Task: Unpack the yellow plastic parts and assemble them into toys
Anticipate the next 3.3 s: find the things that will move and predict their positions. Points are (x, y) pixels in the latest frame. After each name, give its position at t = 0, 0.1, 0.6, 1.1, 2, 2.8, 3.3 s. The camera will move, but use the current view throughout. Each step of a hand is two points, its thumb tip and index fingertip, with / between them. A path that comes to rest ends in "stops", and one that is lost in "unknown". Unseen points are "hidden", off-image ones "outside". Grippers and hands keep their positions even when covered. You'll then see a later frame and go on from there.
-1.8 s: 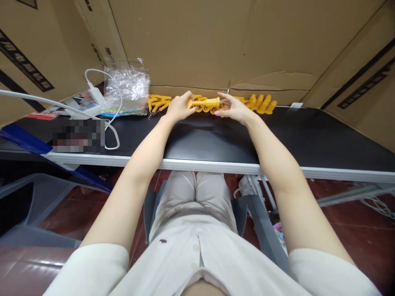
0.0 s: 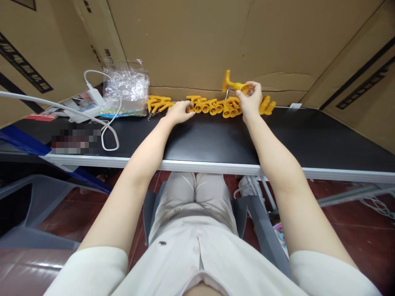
yellow plastic toy with T-handle: (235, 85) (242, 85) (231, 94) (235, 97) stops
left hand: (193, 113)/(193, 108) (193, 115)/(193, 114) (194, 116)/(193, 116) (194, 116)/(193, 116) (187, 112)/(190, 110) (175, 119)/(180, 111) (176, 107)/(174, 97)
right hand: (229, 89)/(233, 82) (235, 92)/(240, 82) (231, 103)/(229, 96) (239, 103)/(237, 95) (256, 106)/(250, 104) (251, 103)/(251, 107) unknown

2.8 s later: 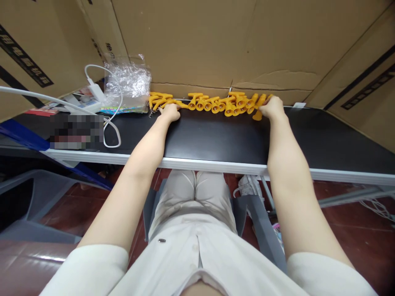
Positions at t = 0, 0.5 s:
left hand: (177, 117)/(181, 108) (178, 104)/(176, 94)

